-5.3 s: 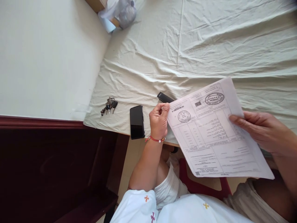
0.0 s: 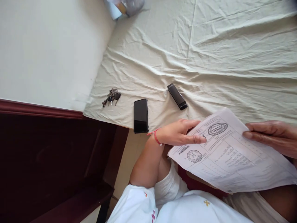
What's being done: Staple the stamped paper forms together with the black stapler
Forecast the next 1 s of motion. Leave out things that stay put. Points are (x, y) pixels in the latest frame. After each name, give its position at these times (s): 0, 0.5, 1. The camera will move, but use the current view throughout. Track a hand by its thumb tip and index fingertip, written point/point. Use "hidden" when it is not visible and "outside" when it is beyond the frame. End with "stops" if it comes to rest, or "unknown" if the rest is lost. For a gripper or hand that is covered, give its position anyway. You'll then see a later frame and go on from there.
stack of stamped paper forms: (230, 155) (230, 156) (258, 158)
left hand: (208, 139)/(208, 133) (212, 142)/(194, 146) (187, 137)/(189, 136)

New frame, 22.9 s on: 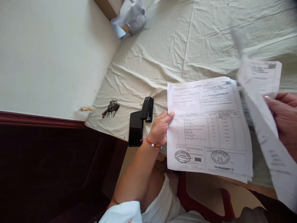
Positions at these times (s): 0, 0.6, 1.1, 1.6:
stack of stamped paper forms: (208, 129) (210, 132) (211, 129) (209, 120)
stamped paper form set: (265, 118) (211, 123) (209, 125) (207, 118)
left hand: (178, 111)/(181, 109) (179, 108)/(185, 109) (183, 112)/(186, 111) (179, 111)/(181, 106)
right hand: (261, 95)/(256, 96) (236, 107)/(233, 107) (234, 107)/(231, 107) (231, 105)/(236, 93)

